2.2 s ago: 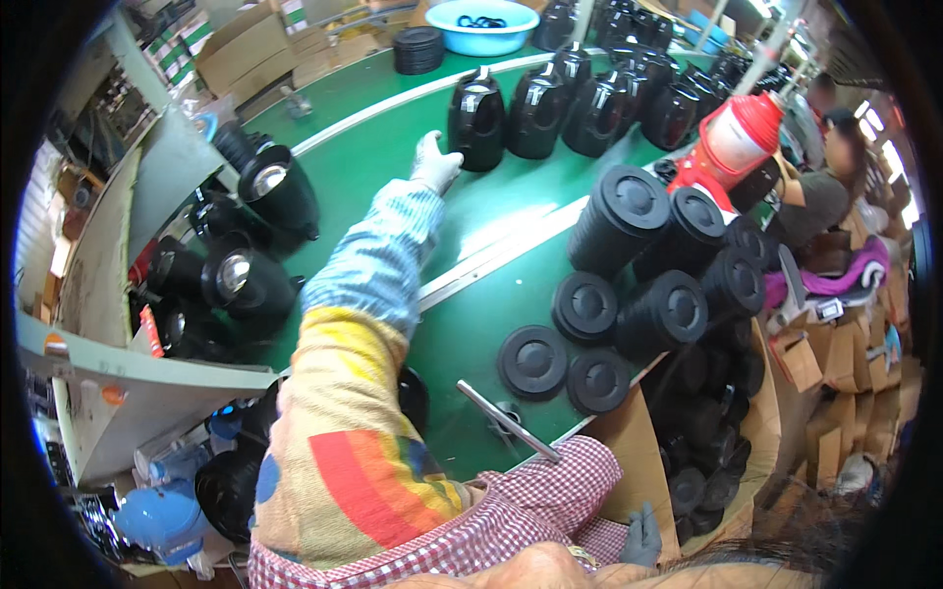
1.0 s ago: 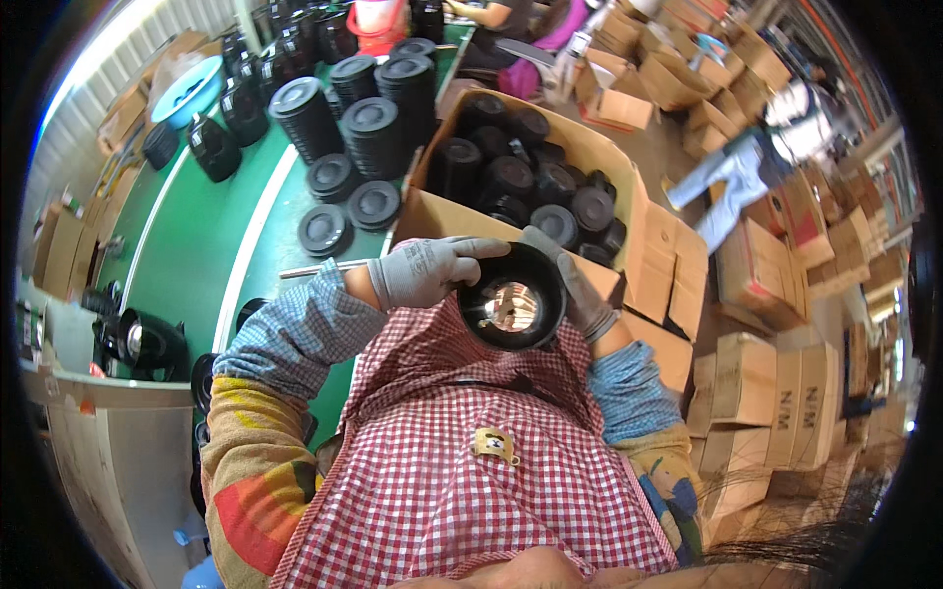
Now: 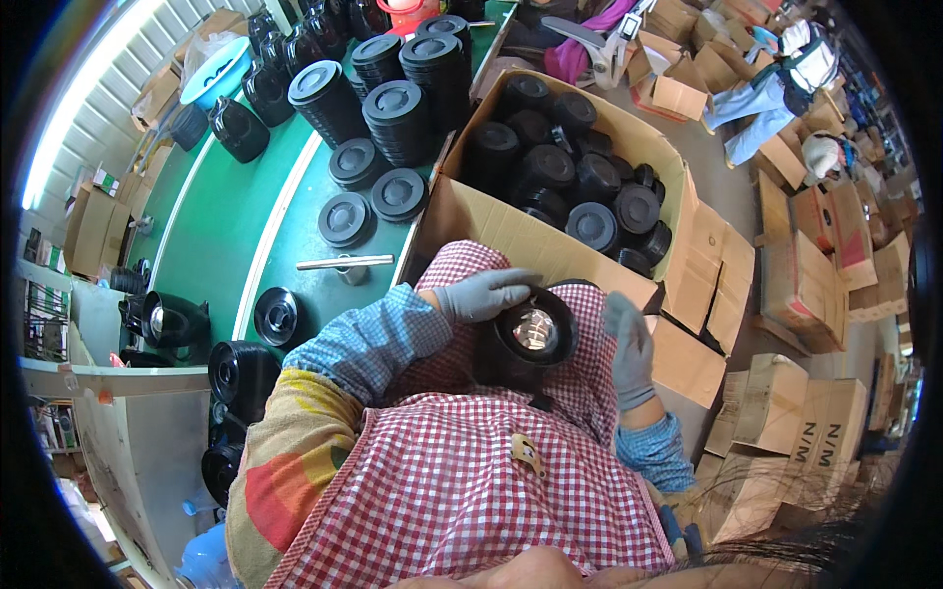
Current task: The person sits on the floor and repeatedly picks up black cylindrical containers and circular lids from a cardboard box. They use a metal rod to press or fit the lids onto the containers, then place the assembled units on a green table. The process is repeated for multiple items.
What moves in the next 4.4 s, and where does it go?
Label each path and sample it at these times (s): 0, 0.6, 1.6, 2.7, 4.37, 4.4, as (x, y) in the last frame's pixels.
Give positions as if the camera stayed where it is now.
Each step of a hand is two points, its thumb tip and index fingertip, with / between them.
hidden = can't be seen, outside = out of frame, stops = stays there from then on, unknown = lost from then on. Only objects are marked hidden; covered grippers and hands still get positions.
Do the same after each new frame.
round black lid: (398, 193) (446, 197) (543, 312) (554, 320) (546, 314) (541, 314)
left hand: (518, 286)/(530, 269) (419, 224)/(430, 201) (533, 282)/(548, 299) (539, 334)/(548, 321) (520, 289)/(541, 280) (520, 290)/(540, 284)
right hand: (625, 315)/(609, 300) (615, 264)/(606, 238) (567, 328)/(557, 317) (571, 321)/(552, 306) (576, 331)/(572, 275) (564, 330)/(565, 277)

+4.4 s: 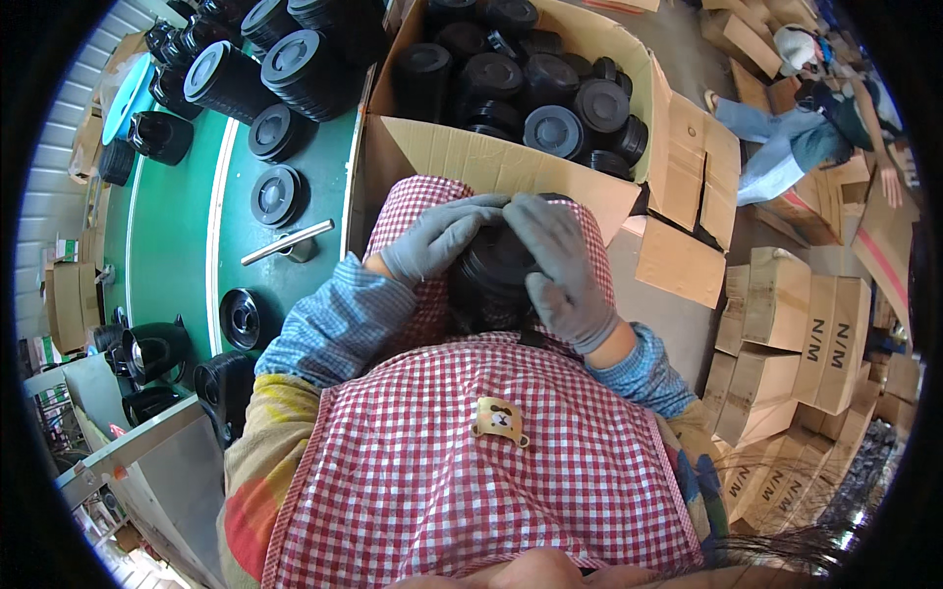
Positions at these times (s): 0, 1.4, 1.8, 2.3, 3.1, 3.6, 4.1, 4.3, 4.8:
black thermos jug: (495, 283) (497, 281) (482, 285) (488, 290) (501, 256) stops
metal T-handle socket wrench: (289, 243) hidden hidden hidden (294, 245) (460, 201) (510, 216) (522, 227) (504, 203)
left hand: (472, 227)/(498, 213) (522, 218)/(532, 207) (546, 221)/(547, 213) (549, 236)/(555, 227) (291, 249)/(276, 227) (436, 210)/(421, 188) (474, 200)/(480, 185) (480, 216)/(482, 203) (526, 182)/(518, 186)
right hand: (532, 269)/(523, 203) (513, 307)/(473, 242) (490, 306)/(457, 247) (480, 315)/(442, 273) (566, 221)/(569, 176) (490, 215)/(468, 160) (548, 238)/(543, 200) (559, 254)/(548, 221) (489, 312)/(440, 227)

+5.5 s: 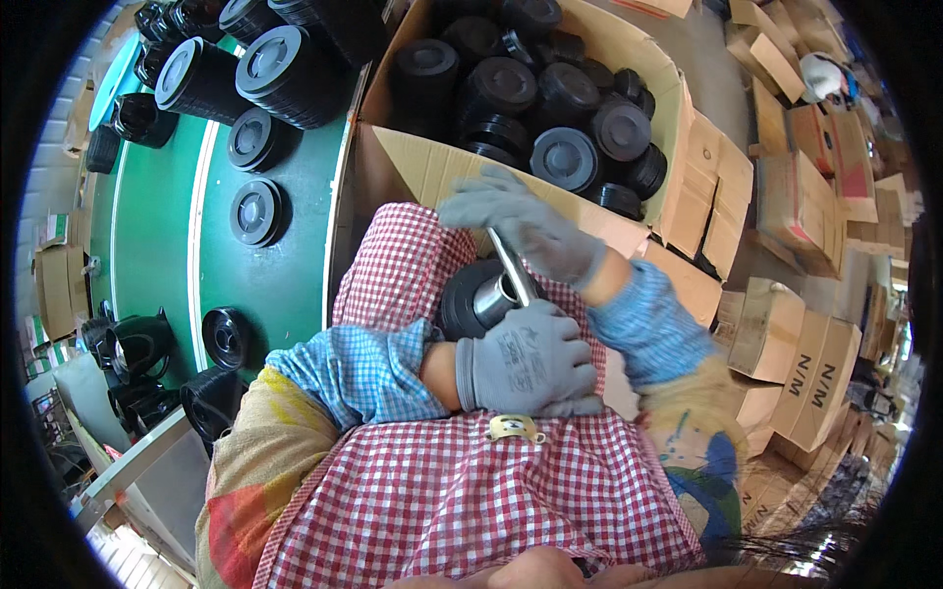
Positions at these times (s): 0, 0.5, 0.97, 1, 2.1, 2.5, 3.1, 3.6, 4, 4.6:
black thermos jug: (476, 305) (476, 305) (476, 305) (476, 305) (476, 305) (476, 305) (356, 262) (159, 165) (189, 91) (163, 97)
round black lid: (479, 299) (479, 299) (479, 299) (479, 299) (479, 299) (479, 299) (434, 285) hidden hidden hidden
metal T-handle socket wrench: (510, 280) (531, 287) (504, 275) (506, 275) (515, 282) (592, 231) (542, 176) (264, 280) stops
left hand: (570, 400)/(571, 377) (488, 396)/(473, 392) (499, 322)/(471, 307) (502, 318)/(474, 304) (495, 266)/(519, 256) (426, 246)/(446, 209) (318, 319)/(309, 299) (167, 179)/(165, 182) (198, 96)/(192, 108) (149, 336)/(129, 343)
right hand: (524, 227)/(455, 230) (529, 336)/(540, 273) (510, 306)/(517, 255) (513, 306)/(518, 257) (511, 302)/(505, 279) (591, 266)/(586, 224) (557, 213)/(561, 162) (298, 286)/(273, 261) (445, 241)/(442, 205) (483, 229)/(479, 202)

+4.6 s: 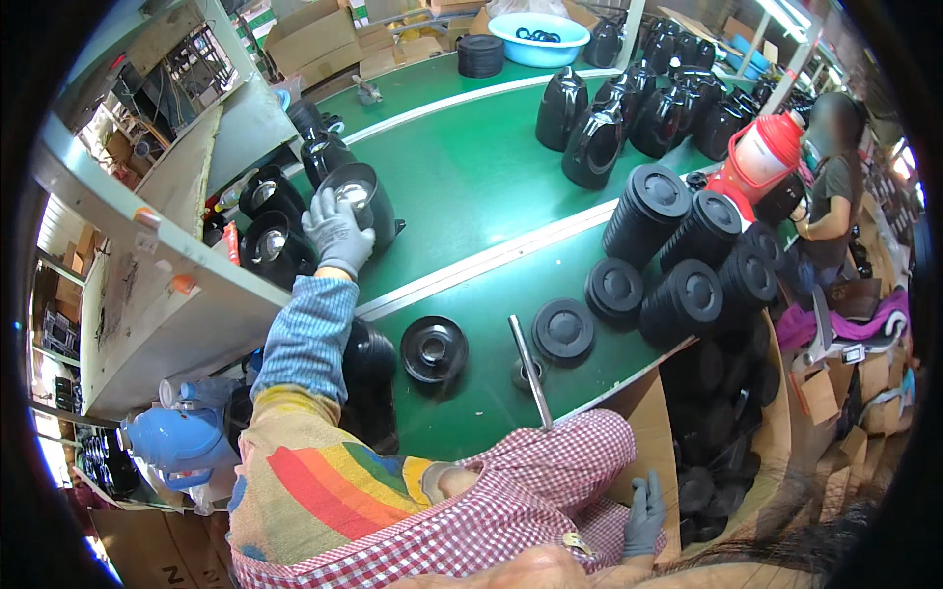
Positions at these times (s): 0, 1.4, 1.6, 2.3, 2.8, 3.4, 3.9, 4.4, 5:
black thermos jug: (358, 209) (598, 552) (602, 556) (619, 540) (633, 548) (633, 572) (626, 569) (628, 563) (643, 570)
round black lid: (563, 330) (563, 330) (563, 330) (563, 330) (567, 317) (692, 572) (643, 565) (644, 558) (664, 556)
left hand: (365, 226)/(345, 199) (549, 546)/(566, 542) (553, 545)/(580, 541) (636, 382)/(648, 353) (550, 332)/(571, 280) (672, 543)/(703, 527) (647, 538)/(647, 538) (633, 544)/(636, 540) outside/(664, 557)
right hand: (640, 489)/(650, 471) (647, 533)/(654, 515) (643, 550)/(650, 532) (605, 548)/(620, 520) (619, 546)/(634, 520) (704, 558)/(683, 529) (638, 554)/(639, 560) (639, 549)/(639, 545) (649, 548)/(667, 527)

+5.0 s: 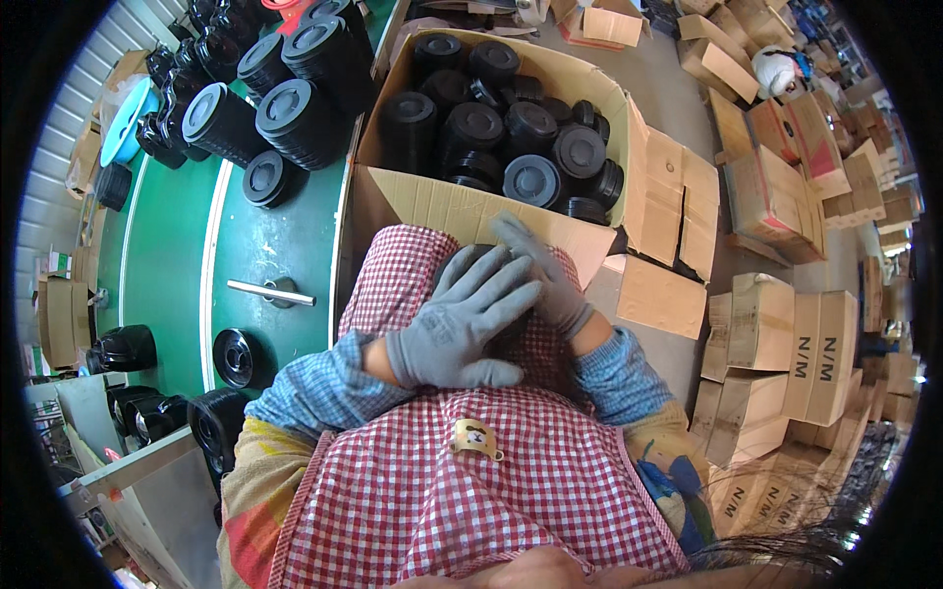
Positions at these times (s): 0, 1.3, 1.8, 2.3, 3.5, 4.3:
black thermos jug: (494, 302) (475, 319) (469, 307) (460, 322) (472, 316) (477, 314)
round black lid: (489, 268) (481, 295) (479, 279) hidden (475, 294) (476, 298)
metal T-handle socket wrench: (274, 293) (274, 293) (274, 293) (274, 293) (274, 293) (280, 259)
left hand: (511, 367)/(522, 263) (479, 257)/(472, 241) (517, 244)/(510, 237) (520, 264)/(517, 253) (463, 270)/(475, 247) (271, 273)/(264, 267)
right hand: (510, 273)/(499, 241) (495, 340)/(477, 255) (438, 357)/(409, 322) (456, 354)/(421, 317) (508, 312)/(495, 243) (495, 297)/(491, 232)

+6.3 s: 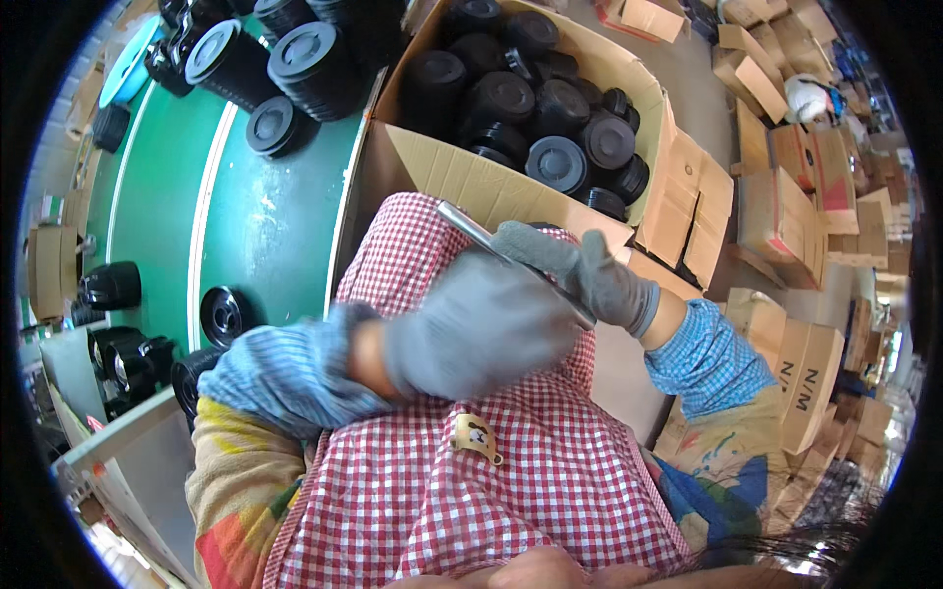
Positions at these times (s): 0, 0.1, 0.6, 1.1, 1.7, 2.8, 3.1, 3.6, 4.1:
black thermos jug: (487, 297) (487, 297) (487, 297) (487, 297) (487, 297) (487, 297) (487, 297) (487, 297) (454, 267)
round black lid: (493, 280) (493, 280) (493, 280) (493, 280) (493, 280) (493, 280) (493, 280) (493, 280) (455, 205)
metal T-handle socket wrench: (508, 259) (497, 273) (497, 272) (515, 257) (503, 269) (518, 250) (515, 253) (617, 211) (606, 265)
left hand: (520, 349)/(560, 330) (583, 358)/(607, 329) (597, 344)/(586, 330) (554, 371)/(553, 363) (474, 292)/(479, 245) (478, 279)/(488, 259) (473, 256)/(498, 253) (413, 269)/(428, 251) (400, 303)/(405, 291)
right hand: (596, 234)/(499, 239) (600, 204)/(497, 240) (448, 247)/(442, 266) (503, 203)/(504, 224) (510, 276)/(516, 225) (528, 285)/(507, 256) (517, 286)/(513, 248) (598, 239)/(594, 226) (596, 268)/(592, 261)

